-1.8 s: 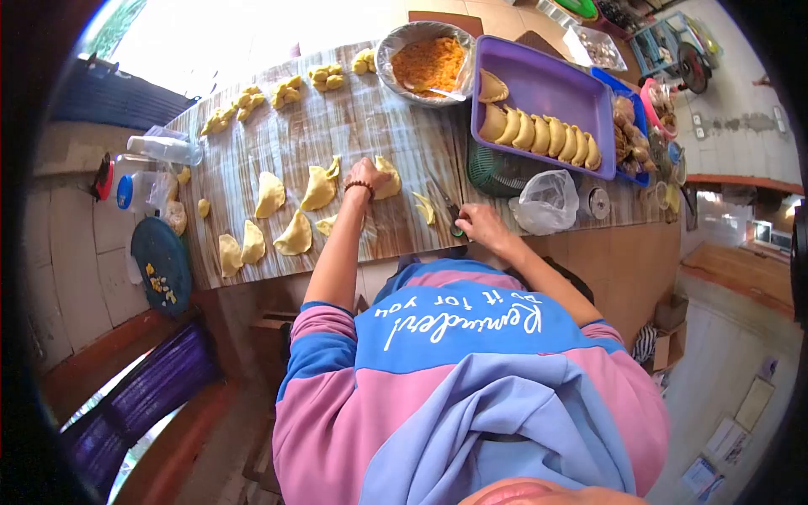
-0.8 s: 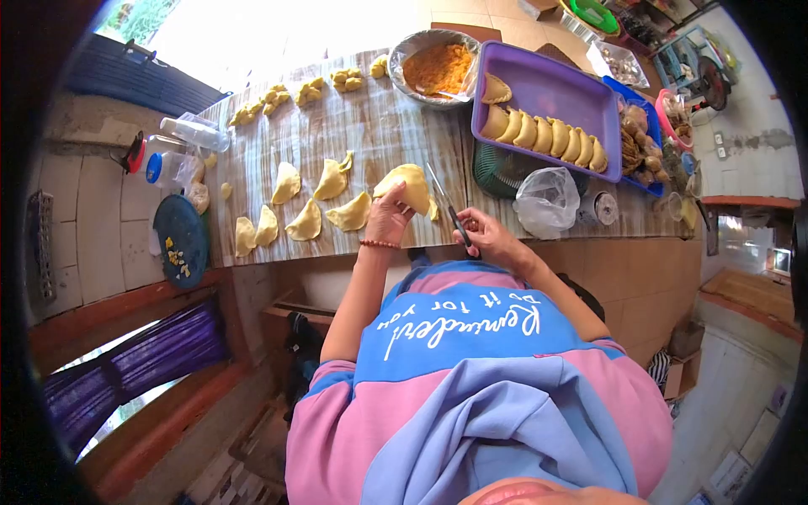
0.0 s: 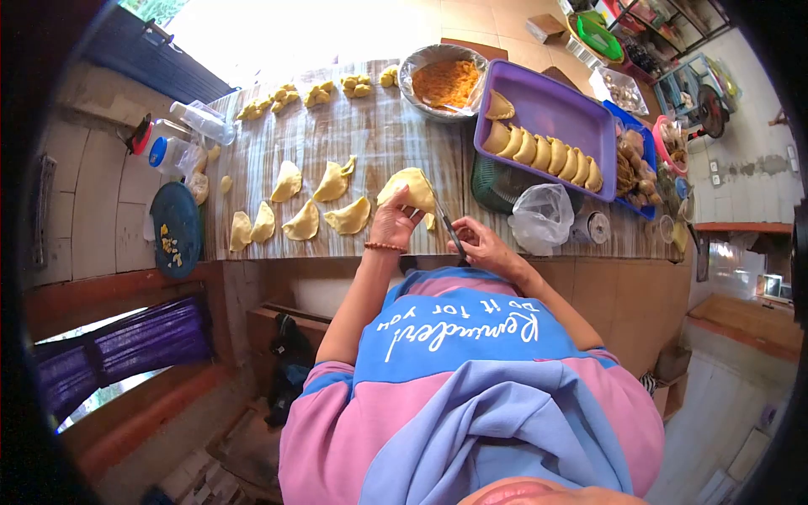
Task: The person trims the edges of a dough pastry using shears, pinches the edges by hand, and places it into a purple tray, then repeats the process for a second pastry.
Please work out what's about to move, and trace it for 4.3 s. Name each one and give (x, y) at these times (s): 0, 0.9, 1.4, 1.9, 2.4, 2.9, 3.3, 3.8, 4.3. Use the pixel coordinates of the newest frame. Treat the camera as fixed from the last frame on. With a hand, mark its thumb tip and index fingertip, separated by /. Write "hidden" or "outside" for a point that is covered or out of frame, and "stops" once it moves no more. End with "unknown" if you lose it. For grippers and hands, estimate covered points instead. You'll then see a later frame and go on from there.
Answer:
half-moon dough pastry: (409, 188) (413, 193) (416, 198) (412, 201) (409, 209) (405, 196) (414, 186) (428, 190) (428, 195)
green and black handled shears: (447, 225) (455, 215) (462, 224) (458, 223) (453, 222) (462, 222) (470, 232) stops
left hand: (404, 188)/(405, 182) (411, 190)/(416, 178) (413, 192)/(420, 186) (419, 189)/(419, 189) (416, 196)/(417, 198) (400, 197)/(407, 185) (409, 190)/(413, 178) (422, 195)/(426, 185) (427, 204)/(429, 191)
right hand: (450, 244)/(451, 232) (462, 236)/(460, 227) (473, 243)/(470, 235) (470, 247)/(468, 237) (464, 245)/(461, 234) (471, 233)/(473, 223) (441, 206)/(436, 213) (459, 218)/(454, 218) (455, 214)/(454, 217)

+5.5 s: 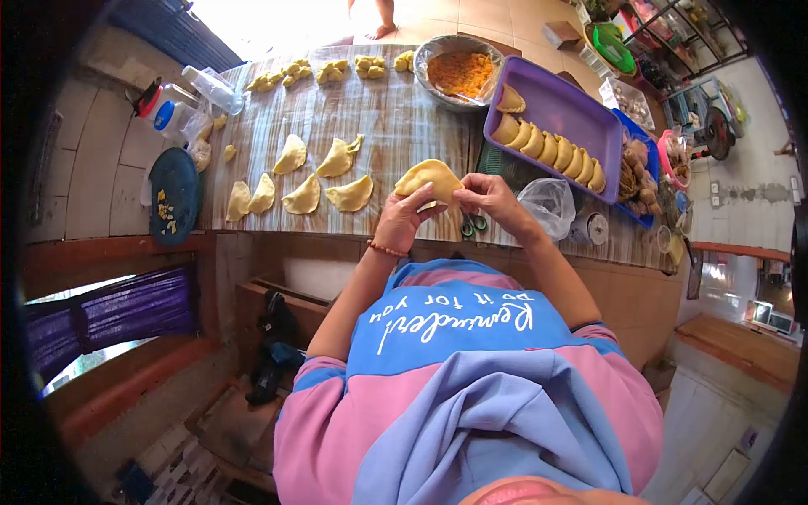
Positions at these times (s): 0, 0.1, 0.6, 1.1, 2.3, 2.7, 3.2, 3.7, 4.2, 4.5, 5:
half-moon dough pastry: (431, 181) (431, 178) (438, 177) (443, 178) (448, 178) (448, 179) (448, 186) (439, 185) (435, 188) (436, 183) (441, 172)
left hand: (426, 188)/(431, 175) (429, 186)/(434, 174) (435, 184)/(440, 176) (439, 185)/(446, 175) (445, 186)/(450, 175) (449, 188)/(452, 177) (448, 193)/(454, 182) (444, 191)/(447, 178) (441, 186)/(442, 174) (444, 183)/(445, 173) (441, 172)/(444, 165)
right hand: (456, 194)/(457, 199) (459, 192)/(460, 199) (468, 191)/(466, 202) (465, 188)/(467, 193) (469, 182)/(470, 191) (469, 184)/(468, 188) (469, 187)/(468, 194) (462, 187)/(466, 194) (461, 183)/(460, 194) (455, 180)/(457, 186) (460, 169)/(464, 179)

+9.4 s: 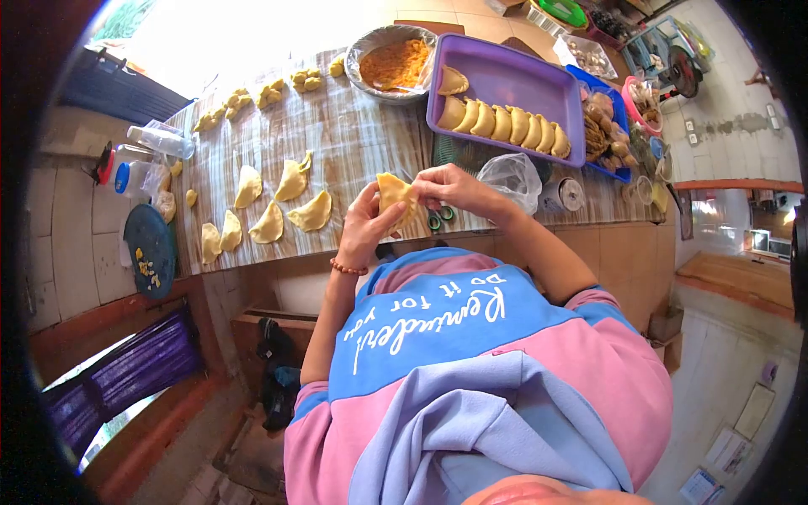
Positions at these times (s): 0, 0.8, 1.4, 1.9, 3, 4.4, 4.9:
half-moon dough pastry: (396, 197) (403, 202) (404, 208) (404, 209) (405, 208) (409, 210) (407, 225)
left hand: (403, 204)/(397, 186) (409, 210)/(404, 186) (411, 217)/(407, 194) (409, 219)/(403, 192) (407, 216)/(403, 216) (406, 211)/(404, 214) (407, 222)/(402, 222)
right hand: (413, 189)/(414, 199) (415, 194)/(421, 203) (412, 204)/(419, 210) (413, 200)/(419, 208) (409, 197)/(416, 202) (409, 195)/(413, 199) (402, 204)/(406, 203)

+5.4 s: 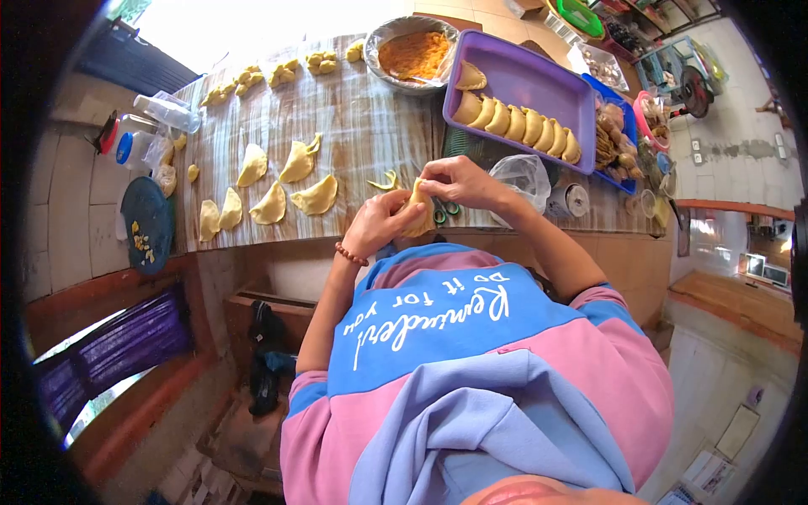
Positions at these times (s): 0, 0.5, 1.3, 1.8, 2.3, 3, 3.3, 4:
half-moon dough pastry: (420, 210) (421, 221) (422, 218) (435, 218) (471, 132) (480, 81) (476, 75) (466, 76)
green and black handled shears: (443, 210) (443, 210) (443, 210) (443, 210) (443, 210) (443, 210) (443, 210) (433, 194)
left hand: (421, 209)/(411, 206) (423, 218)/(417, 214) (424, 217)/(417, 212) (438, 214)/(435, 211) (478, 141)/(474, 130) (498, 79)/(482, 72) (482, 63)/(475, 54) (323, 199)/(319, 180)
right hand: (422, 188)/(422, 186) (428, 200)/(431, 202) (424, 190)/(428, 199) (445, 192)/(445, 197) (523, 133)/(517, 116) (587, 207)/(578, 202) (567, 206)/(559, 201) (437, 211)/(445, 196)

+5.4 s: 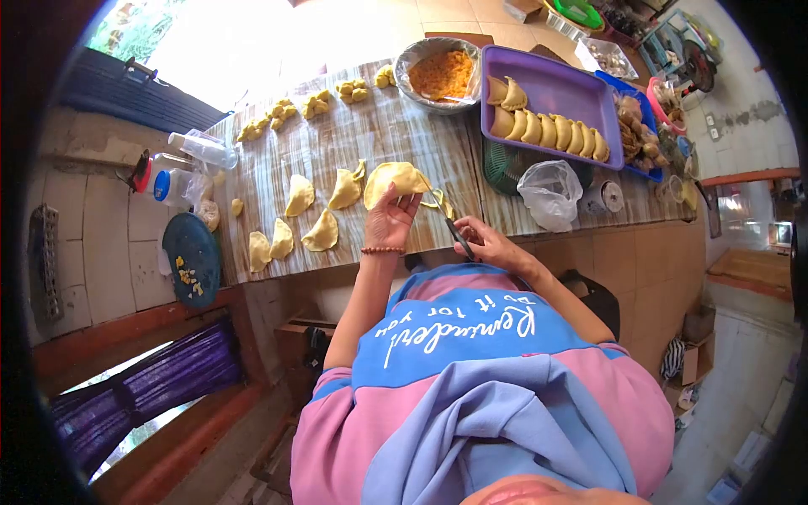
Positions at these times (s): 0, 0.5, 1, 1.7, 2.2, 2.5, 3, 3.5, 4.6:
green and black handled shears: (451, 226) (449, 219) (460, 211) (472, 220) (470, 223) (472, 223) (482, 213) (481, 225) hidden
half-moon dough pastry: (393, 183) (396, 189) (406, 183) (422, 199) (427, 211) (434, 216) (433, 213) (421, 187) (419, 187)
left hand: (391, 185)/(394, 177) (396, 192)/(398, 182) (408, 190)/(413, 175) (416, 192)/(427, 188) (422, 191)/(429, 199) (437, 199)/(443, 210) (435, 195)/(438, 203) (422, 193)/(426, 183) (421, 196)/(426, 187)
right hand: (455, 249)/(454, 231) (456, 241)/(453, 227) (471, 232)/(467, 220) (483, 245)/(479, 232) (485, 250)/(480, 235) (487, 248)/(482, 237) (492, 233)/(488, 223) (455, 207)/(454, 212) (445, 201)/(445, 209)

